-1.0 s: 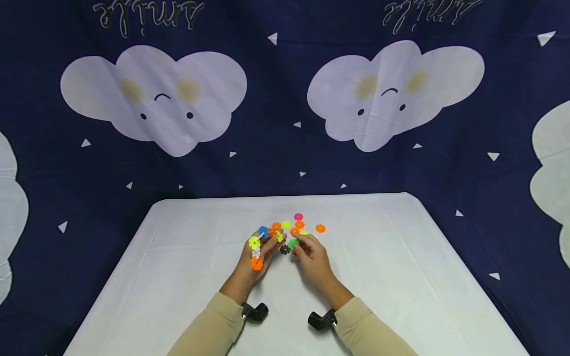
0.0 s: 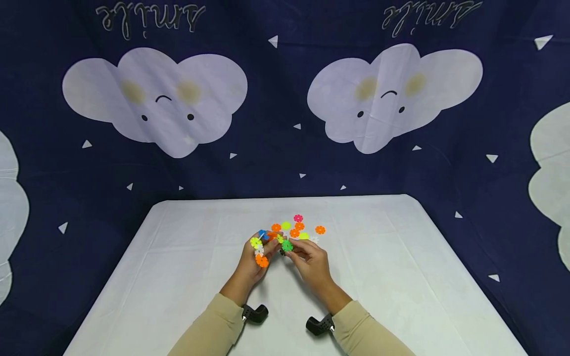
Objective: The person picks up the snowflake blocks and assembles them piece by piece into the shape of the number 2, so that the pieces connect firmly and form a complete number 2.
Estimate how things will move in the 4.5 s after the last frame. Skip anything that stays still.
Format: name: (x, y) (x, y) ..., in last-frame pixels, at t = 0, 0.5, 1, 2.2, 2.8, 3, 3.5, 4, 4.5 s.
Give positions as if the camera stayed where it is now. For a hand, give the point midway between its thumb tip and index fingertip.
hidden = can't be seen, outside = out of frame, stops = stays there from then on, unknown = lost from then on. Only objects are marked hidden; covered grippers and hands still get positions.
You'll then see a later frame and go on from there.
right hand: (289, 249) (288, 249) (288, 250) (286, 260) (288, 252) stops

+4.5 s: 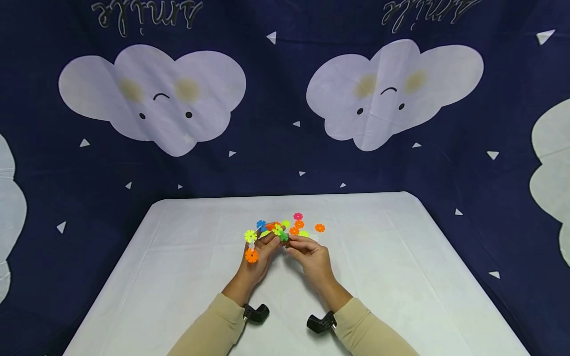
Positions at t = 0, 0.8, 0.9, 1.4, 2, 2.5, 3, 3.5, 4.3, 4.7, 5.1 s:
green snowflake block: (283, 236) (285, 234) (285, 234) (277, 230) stops
brown snowflake block: (286, 242) (288, 240) (288, 240) (282, 233) stops
white snowflake block: (314, 236) hidden hidden hidden (314, 238) (301, 243) (288, 246) (285, 246) (285, 247) (286, 247) (284, 242)
right hand: (289, 248) (290, 246) (289, 247) (310, 235) (312, 238) (303, 238) (292, 244) (288, 247) stops

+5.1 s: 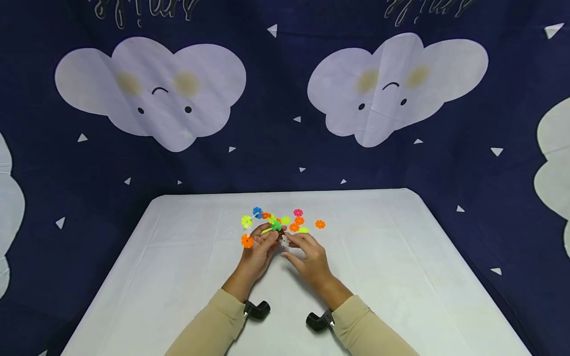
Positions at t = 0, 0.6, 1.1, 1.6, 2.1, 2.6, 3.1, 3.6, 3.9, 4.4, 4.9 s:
multicolored snowflake block chain: (266, 216) (260, 213) (260, 213) (260, 213) (255, 214) (253, 214) (252, 217) (254, 216) (254, 216) (258, 212) (256, 212)
green snowflake block: (277, 225) (270, 222) (270, 222) (270, 223) (267, 222) stops
brown snowflake block: (281, 231) (275, 228) (276, 228) (275, 227) (273, 227) stops
neon yellow snowflake block: (304, 230) (304, 231) (297, 243) (288, 241) (284, 244) (285, 241) (287, 241) (285, 241) (286, 242) (283, 242) (281, 240)
right hand: (287, 244) (301, 231) (299, 244) (292, 244) (288, 248) (288, 246) (289, 245) (289, 245) (289, 244) (288, 246) (294, 239)

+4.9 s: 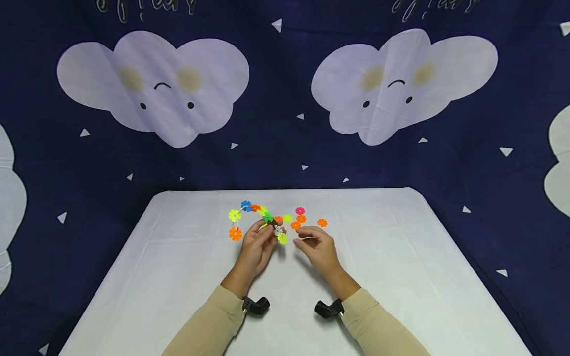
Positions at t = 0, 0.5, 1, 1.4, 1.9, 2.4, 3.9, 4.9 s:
orange snowflake block: (296, 225) (295, 225) (296, 226) (289, 242) (284, 247) stops
left hand: (274, 223) (275, 222) (274, 222) (272, 221) (271, 220) (272, 220) (279, 227) (285, 230)
right hand: (296, 238) (293, 226) (293, 228) (291, 239) (288, 246) (285, 247) (284, 249) (288, 247)

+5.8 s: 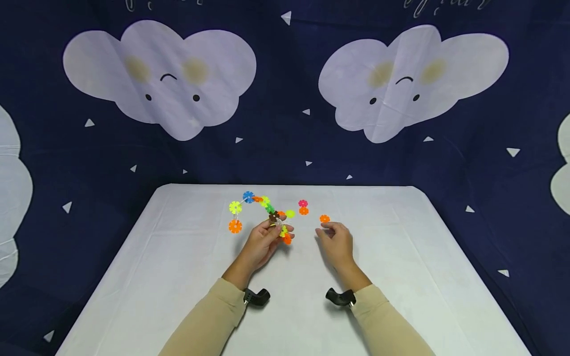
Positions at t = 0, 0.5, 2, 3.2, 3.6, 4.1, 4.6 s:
multicolored snowflake block chain: (265, 203) (260, 201) (255, 203) (278, 196) (285, 194) (284, 194) (268, 186)
green snowflake block: (270, 209) (265, 207) (260, 207) (281, 203) (287, 202) (286, 202) (270, 193)
brown snowflake block: (273, 217) (269, 214) (266, 213) (283, 210) (289, 210) (288, 210) (271, 201)
white snowflake block: (279, 223) (275, 220) (272, 219) (286, 219) (290, 219) (289, 219) (273, 209)
neon yellow snowflake block: (283, 230) (279, 228) (278, 225) (289, 227) (291, 228) (290, 227) (274, 216)
orange snowflake block: (287, 239) (283, 236) (284, 232) (290, 237) (293, 237) (292, 237) (277, 225)
orange snowflake block: (325, 219) (325, 219) (291, 240) (291, 246) (293, 248) (292, 247) (278, 231)
left hand: (284, 223) (279, 218) (278, 217) (287, 223) (292, 228) (296, 235) (279, 221)
right hand: (318, 229) (323, 217) (292, 246) (289, 252) (292, 250) (291, 250) (305, 232)

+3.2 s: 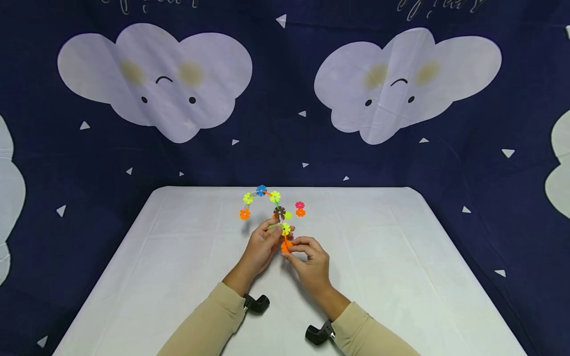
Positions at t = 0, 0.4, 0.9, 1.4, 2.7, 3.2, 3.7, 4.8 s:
multicolored snowflake block chain: (274, 198) (282, 195) (280, 196) (264, 188) (266, 191) (276, 199) (283, 201) (289, 213)
green snowflake block: (277, 205) (283, 203) (282, 204) (266, 195) (267, 198) (276, 206) (284, 208) hidden
brown snowflake block: (280, 212) (285, 211) (284, 212) (268, 203) (269, 205) (276, 211) (283, 215) (288, 224)
white snowflake block: (282, 221) (286, 220) (286, 221) (270, 211) (271, 213) (277, 219) (283, 222) hidden
neon yellow snowflake block: (286, 228) (288, 229) (287, 229) (271, 218) (273, 220) (278, 225) (282, 228) (285, 233)
orange snowflake block: (287, 238) (290, 239) (289, 239) (273, 227) (275, 229) hidden hidden hidden
orange snowflake block: (287, 247) (290, 249) (289, 249) (274, 233) (276, 235) (280, 237) hidden hidden
orange snowflake block: (300, 213) (300, 213) (300, 213) (300, 213) (291, 231) (287, 234) (288, 236) (289, 242)
left hand: (283, 225) (288, 229) (292, 236) (276, 222) (275, 226) (278, 230) (282, 234) (284, 240)
right hand: (285, 253) (288, 252) (288, 252) (301, 233) (293, 233) (291, 237) (292, 238) (291, 242)

